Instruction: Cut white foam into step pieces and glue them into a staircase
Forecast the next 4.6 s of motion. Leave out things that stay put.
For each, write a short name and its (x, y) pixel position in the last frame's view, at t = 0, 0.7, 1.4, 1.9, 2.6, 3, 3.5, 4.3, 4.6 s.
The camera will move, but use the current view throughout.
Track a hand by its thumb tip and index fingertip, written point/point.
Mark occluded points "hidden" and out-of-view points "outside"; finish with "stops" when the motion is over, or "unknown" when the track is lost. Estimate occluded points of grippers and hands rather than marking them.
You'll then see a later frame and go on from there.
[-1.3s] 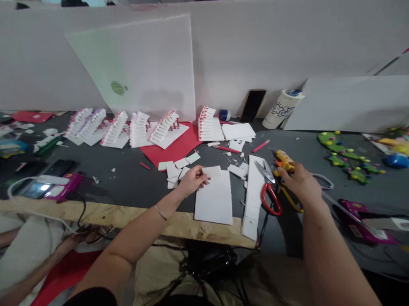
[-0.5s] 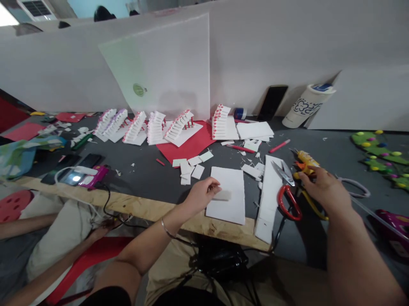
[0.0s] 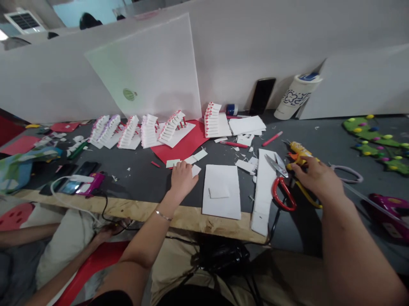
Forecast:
white foam step piece: (195, 171) (219, 188) stops
white foam step piece: (181, 169) (183, 169) (180, 169) (216, 181) (218, 184) stops
white foam step piece: (180, 174) (180, 174) (180, 174) (180, 174) (181, 170) (213, 179) (217, 177) stops
white foam step piece: (201, 155) (201, 155) (201, 155) (201, 155) (201, 155) (201, 155) (206, 153) (219, 173) (219, 173)
white foam step piece: (190, 160) (190, 160) (190, 160) (190, 160) (190, 160) (190, 160) (191, 160) (193, 160) (216, 167)
left hand: (196, 175)/(192, 171) (186, 173)/(180, 168) (177, 175)/(180, 162) (211, 190)/(212, 170) (182, 173)/(183, 163) (216, 177)/(215, 165) (204, 160)/(205, 151) (192, 163)/(194, 155) (214, 167)/(216, 155)
right hand: (291, 164)/(300, 160) (291, 164)/(301, 160) (292, 163)/(301, 159) (293, 164)/(300, 159) (292, 165)/(301, 160) (274, 162)/(274, 154) (252, 172)/(249, 165) stops

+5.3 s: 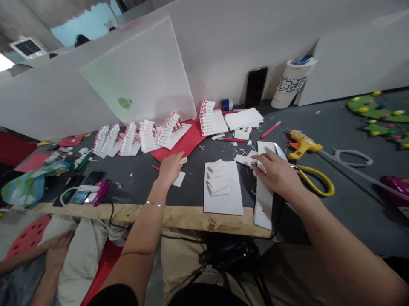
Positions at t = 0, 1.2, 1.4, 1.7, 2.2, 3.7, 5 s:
white foam base board: (223, 189) (223, 189) (223, 189) (223, 189) (223, 189) (223, 189) (221, 180)
white foam step piece: (182, 161) (215, 163) (215, 163) (215, 163) (215, 163) hidden hidden
white foam step piece: (180, 178) (201, 160) (214, 159) (214, 157) (214, 157) hidden hidden
white foam step piece: (243, 160) (243, 160) (243, 159) (243, 157) (235, 162) (223, 168) (193, 167)
left hand: (181, 165)/(184, 153) (200, 166)/(200, 151) (213, 162)/(214, 147) (208, 155)/(209, 147) (201, 152)/(203, 147) (226, 176)/(226, 161) (192, 169)/(196, 162)
right hand: (254, 165)/(250, 158) (260, 160)/(257, 155) (249, 164)/(247, 158) (250, 158)/(247, 160) (242, 160)/(240, 162) (231, 174)/(227, 166) (225, 172)/(219, 167)

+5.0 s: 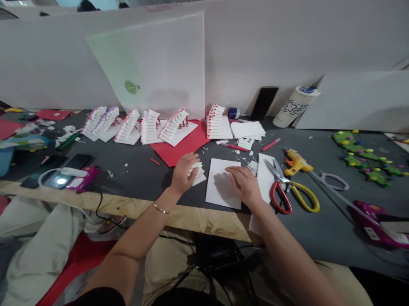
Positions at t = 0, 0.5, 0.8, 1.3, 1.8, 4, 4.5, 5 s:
yellow hot glue gun: (297, 162) (297, 162) (297, 162) (295, 158) (311, 143) outside (330, 167) (289, 167)
red and yellow handled scissors: (286, 184) (286, 184) (286, 184) (286, 184) (286, 184) (268, 165) (280, 172) (280, 172)
white foam base board: (224, 184) (226, 170) (226, 178) stops
white foam step piece: (196, 167) (189, 161) (189, 161) (189, 161) (189, 161) (189, 161) (192, 163) (194, 160)
left hand: (198, 168)/(202, 163) (226, 202)/(221, 200) (225, 200)/(217, 200) (225, 199)/(221, 199) (222, 199)/(222, 196) (281, 177)/(288, 174) (190, 163)/(196, 160) (189, 162)/(192, 161)
right hand: (228, 176)/(221, 171) (221, 182)/(216, 172) (244, 168)/(238, 162) (286, 162)/(298, 172) (287, 151)/(286, 153) (395, 184)/(370, 187) (314, 180)/(300, 174) (271, 171)/(270, 173)

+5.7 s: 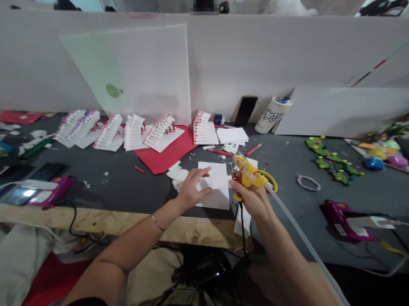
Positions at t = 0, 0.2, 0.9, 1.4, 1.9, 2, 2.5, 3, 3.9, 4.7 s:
yellow hot glue gun: (249, 173) (246, 174) (241, 204) (230, 210) (238, 203) stops
white foam step piece: (218, 182) (217, 183) (210, 181) stops
left hand: (216, 191)/(213, 169) (217, 195)/(215, 174) (208, 185)/(208, 177) (208, 184)/(209, 176) (212, 188)/(214, 177) stops
right hand: (229, 180)/(234, 178) (228, 181)/(232, 180) (234, 207)/(230, 213) (221, 217)/(222, 222) (225, 207)/(227, 214) (225, 208)/(226, 215) (222, 209)/(225, 218) (222, 208)/(225, 217) (224, 208)/(230, 219) (222, 208)/(230, 221)

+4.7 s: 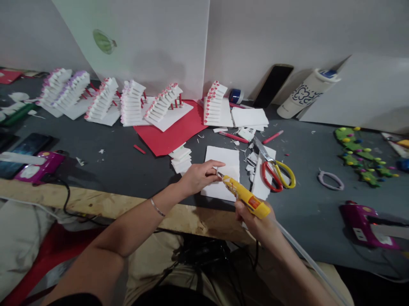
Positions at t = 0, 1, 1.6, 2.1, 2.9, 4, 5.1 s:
yellow hot glue gun: (247, 197) (247, 197) (253, 196) (258, 193) (265, 187) (249, 193) (283, 179)
white foam step piece: (219, 170) (219, 170) (221, 169) (222, 168) (224, 167) (221, 169) (225, 183)
left hand: (221, 178)/(223, 167) (220, 178)/(223, 167) (223, 178)/(222, 164) (222, 177)/(221, 162) (219, 174)/(219, 161) (221, 177)/(220, 163) (222, 193)/(220, 177)
right hand: (232, 202)/(239, 215) (231, 202)/(239, 215) (237, 199)/(244, 216) (241, 197)/(248, 214) (250, 190)/(254, 212) (235, 197)/(240, 211) (274, 176)/(266, 186)

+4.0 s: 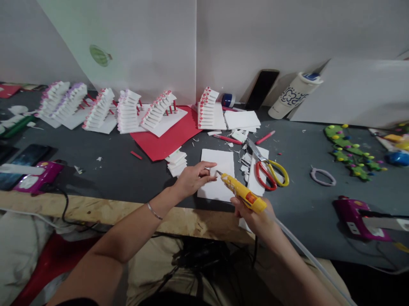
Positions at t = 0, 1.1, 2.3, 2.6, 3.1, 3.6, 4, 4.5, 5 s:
yellow hot glue gun: (243, 193) (275, 178) (270, 178) (270, 177) (272, 175) (263, 174) (258, 175) stops
white foam step piece: hidden (184, 177) (188, 177) (187, 174) (212, 175) (217, 177) stops
white foam step piece: (216, 171) (222, 185) (217, 185) stops
left hand: (216, 179)/(215, 165) (219, 195)/(216, 179) (180, 182)/(180, 178) (182, 183)/(182, 175) (205, 182)/(209, 167) (212, 183)/(214, 174) stops
right hand: (230, 198)/(236, 211) (266, 176)/(260, 186) (260, 175)/(253, 182) (261, 175)/(252, 182) (257, 175)/(252, 176) (246, 174)/(245, 176) (242, 174)/(241, 175) stops

